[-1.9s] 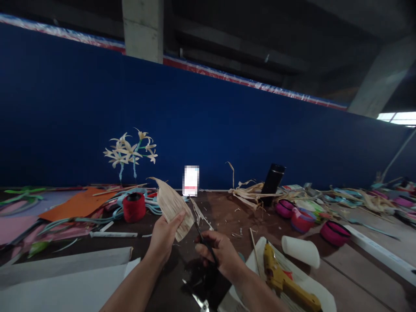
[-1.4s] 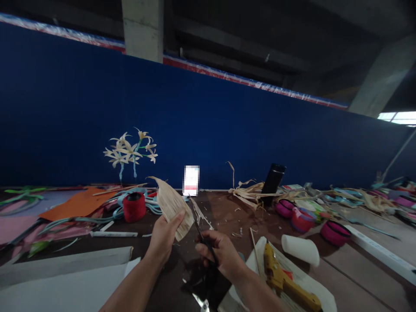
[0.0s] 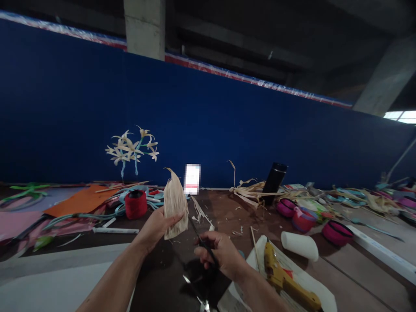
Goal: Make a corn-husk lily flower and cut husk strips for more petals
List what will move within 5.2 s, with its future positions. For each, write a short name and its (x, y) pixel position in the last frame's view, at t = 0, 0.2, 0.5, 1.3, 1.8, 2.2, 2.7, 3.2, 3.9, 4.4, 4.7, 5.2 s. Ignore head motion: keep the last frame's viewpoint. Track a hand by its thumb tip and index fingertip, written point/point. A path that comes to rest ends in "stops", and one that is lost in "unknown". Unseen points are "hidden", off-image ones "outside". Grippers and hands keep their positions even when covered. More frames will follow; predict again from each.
dried corn husk sheet: (176, 204) (179, 205) (178, 206) (179, 206) (183, 204) (184, 204) (183, 205) (184, 204) (185, 204) (180, 198) stops
left hand: (185, 213)/(184, 210) (188, 217)/(187, 214) (187, 216)/(187, 213) (186, 216)/(185, 211) (185, 220)/(186, 216) (187, 222)/(188, 218) (187, 223)/(189, 219) (186, 222)/(187, 218) (186, 222)/(187, 221) (188, 215)/(185, 214) stops

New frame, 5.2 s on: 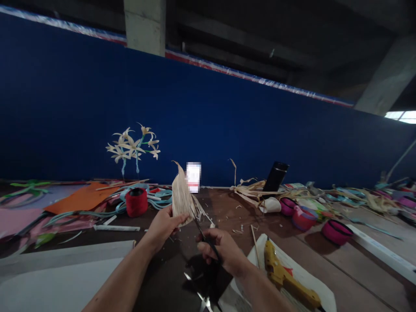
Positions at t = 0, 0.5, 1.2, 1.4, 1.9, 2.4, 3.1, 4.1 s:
dried corn husk sheet: (182, 197) (181, 197) (167, 196) (168, 198) (172, 197) stops
black-handled scissors: (203, 237) (204, 237) (205, 207) (203, 217) (202, 211) (202, 211) (202, 211) (203, 215)
left hand: (189, 213)/(186, 213) (188, 213)/(186, 213) (175, 209)/(173, 209) (176, 211)/(175, 210) (178, 210)/(178, 211) (178, 211)/(178, 211) (180, 213)/(180, 212) (182, 210)/(183, 209)
right hand: (198, 246)/(198, 242) (199, 245)/(198, 243) (210, 220)/(209, 212) (209, 229)/(205, 209) (207, 196)/(193, 177) (208, 193)/(196, 172) (209, 189)/(194, 176) (200, 223)/(204, 216)

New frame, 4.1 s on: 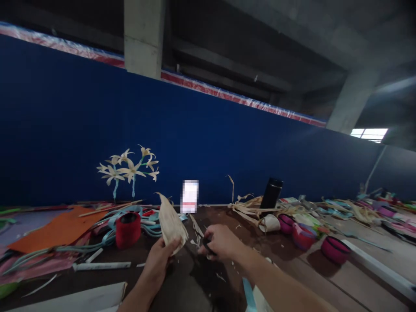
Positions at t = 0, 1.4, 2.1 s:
dried corn husk sheet: (172, 224) (198, 241) (196, 245)
black-handled scissors: (203, 241) (206, 276) (205, 280)
left hand: (181, 237)/(181, 235) (205, 267)/(202, 266) (199, 270)/(198, 270)
right hand: (201, 251)/(204, 242) (202, 284)/(204, 274) (205, 288)/(201, 286)

